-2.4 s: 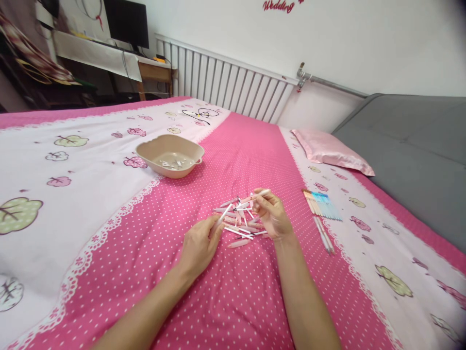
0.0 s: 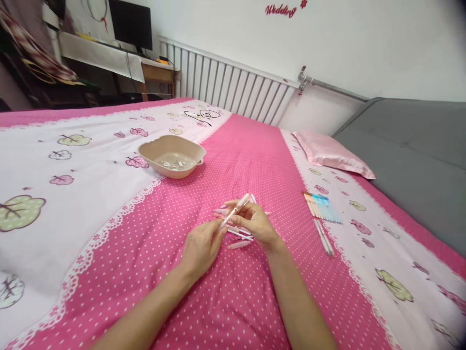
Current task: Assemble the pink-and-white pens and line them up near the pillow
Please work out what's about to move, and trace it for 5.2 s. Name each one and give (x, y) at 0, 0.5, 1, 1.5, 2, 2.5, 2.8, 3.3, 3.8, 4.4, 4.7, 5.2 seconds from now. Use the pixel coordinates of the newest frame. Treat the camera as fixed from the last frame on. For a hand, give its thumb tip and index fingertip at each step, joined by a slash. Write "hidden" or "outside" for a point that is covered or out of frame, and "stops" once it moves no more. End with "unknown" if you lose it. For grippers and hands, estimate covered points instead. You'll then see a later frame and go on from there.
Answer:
left hand: (224, 229)/(223, 234) (224, 229)/(224, 232) (224, 229)/(224, 232) (223, 230)/(223, 235) (223, 227)/(227, 225) (224, 229)/(225, 235) (224, 228)/(226, 232) (225, 229)/(227, 234) (225, 229)/(226, 237) (225, 228)/(228, 233) stops
right hand: (231, 219)/(226, 206) (230, 220)/(226, 206) (227, 220)/(226, 216) (225, 219)/(229, 217) (228, 216)/(226, 195) (225, 218)/(224, 203) (226, 216)/(224, 198) stops

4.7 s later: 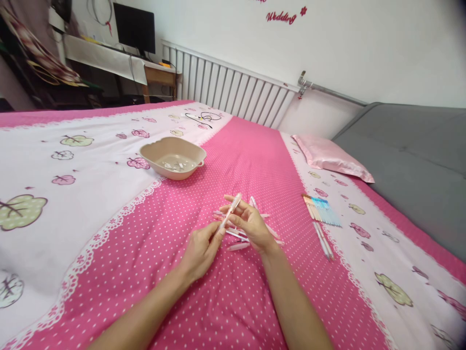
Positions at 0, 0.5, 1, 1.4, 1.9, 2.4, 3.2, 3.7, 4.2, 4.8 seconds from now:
right hand: (227, 218)/(225, 198) (226, 219)/(224, 200) (228, 220)/(225, 197) (225, 220)/(224, 199) (224, 222)/(222, 201) (225, 220)/(221, 199) (224, 221)/(220, 213) (230, 217)/(226, 211) (228, 217)/(225, 212) (226, 219)/(224, 215)

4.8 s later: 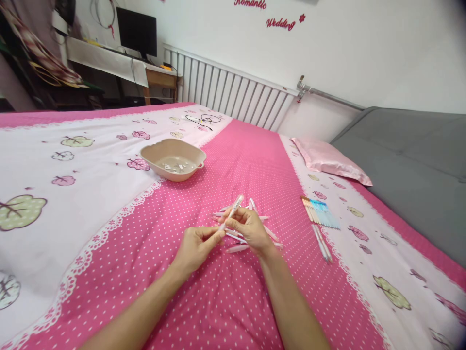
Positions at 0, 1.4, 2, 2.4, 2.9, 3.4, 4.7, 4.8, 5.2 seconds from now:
pink-and-white pen: (228, 218) (190, 215) (188, 216) (227, 196) (280, 212) (340, 238) (332, 240) stops
pink pen upper barrel: (237, 204) (202, 224) (202, 224) (235, 210) (285, 228) (343, 250) (335, 250) stops
left hand: (225, 232)/(226, 243) (213, 221)/(202, 225) (215, 224)/(206, 226) (209, 222)/(202, 216) (213, 227)/(200, 214) stops
right hand: (225, 221)/(223, 217) (206, 237)/(208, 231) (210, 230)/(208, 229) (232, 210)/(234, 208) (290, 232)/(286, 228) (348, 257)/(343, 255) (341, 257)/(338, 255) stops

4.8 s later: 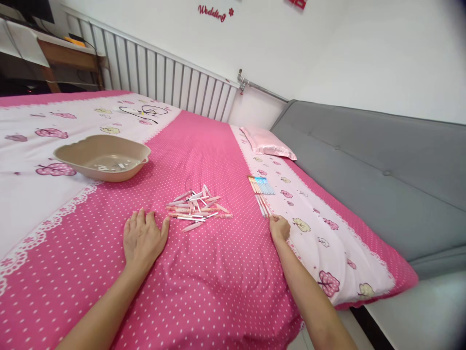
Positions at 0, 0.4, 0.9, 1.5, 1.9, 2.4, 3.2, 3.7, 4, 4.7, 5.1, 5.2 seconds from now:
left hand: (167, 220)/(151, 213) (167, 220)/(151, 213) (166, 221)/(152, 214) (162, 248)/(150, 229) (157, 259)/(147, 238) stops
right hand: (272, 216)/(272, 216) (272, 216)/(272, 216) (273, 218)/(278, 217) (275, 245)/(288, 242) (276, 254)/(288, 248) (277, 268)/(288, 258) (277, 266)/(286, 256) stops

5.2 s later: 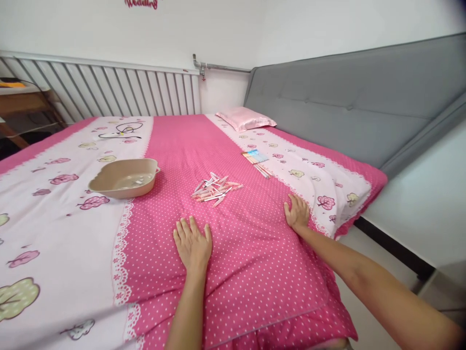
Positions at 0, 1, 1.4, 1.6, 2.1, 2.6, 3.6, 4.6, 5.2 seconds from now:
translucent pink pen lower barrel: hidden hidden hidden hidden hidden hidden hidden (199, 183) (201, 171)
white pen refill: hidden hidden hidden hidden hidden hidden (212, 185) (208, 182) (206, 172)
left hand: (206, 227)/(190, 218) (206, 226)/(190, 217) (205, 226)/(189, 217) (202, 222)/(188, 216) (186, 184)/(178, 188) (187, 183)/(179, 188) (195, 177)/(193, 178) (200, 181)/(201, 181) (208, 171)/(211, 172)
right hand: (286, 203)/(289, 195) (286, 203)/(289, 195) (286, 200)/(287, 195) (280, 183)/(282, 178) (272, 174)/(271, 169) (271, 174)/(270, 170) (235, 145)/(237, 140) (210, 179)/(207, 180) (205, 173)/(204, 170)

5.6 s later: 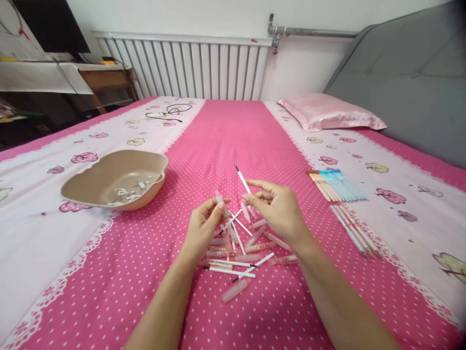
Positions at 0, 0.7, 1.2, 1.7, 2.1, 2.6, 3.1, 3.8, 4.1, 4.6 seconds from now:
translucent pink pen lower barrel: (221, 203) (221, 206) (225, 207) (227, 209) (225, 208) (224, 204) (225, 204) (229, 211) (232, 214) (232, 214)
white pen refill: (245, 184) (269, 180) (257, 185) (246, 189) (232, 195) (227, 190) (228, 191) (235, 198) (239, 202) (240, 200)
pink pen upper barrel: hidden (247, 206) (247, 206) (247, 206) (247, 206) (247, 206) (245, 205) (249, 179) (254, 177) (246, 179)
left hand: (227, 203)/(231, 201) (226, 206)/(225, 202) (228, 210)/(228, 203) (232, 213)/(231, 211) (231, 211)/(229, 211) (228, 209)/(226, 206) (229, 209)/(227, 205) (232, 214)/(232, 215) (235, 216)/(235, 218) (235, 217)/(236, 218)
right hand: (243, 196)/(243, 182) (269, 178)/(256, 177) (258, 183)/(244, 181) (241, 194)/(230, 190) (246, 191)/(242, 168) (251, 213)/(252, 205) (254, 213)/(250, 207) (250, 190)/(249, 182) (254, 184)/(254, 177) (247, 190)/(246, 180)

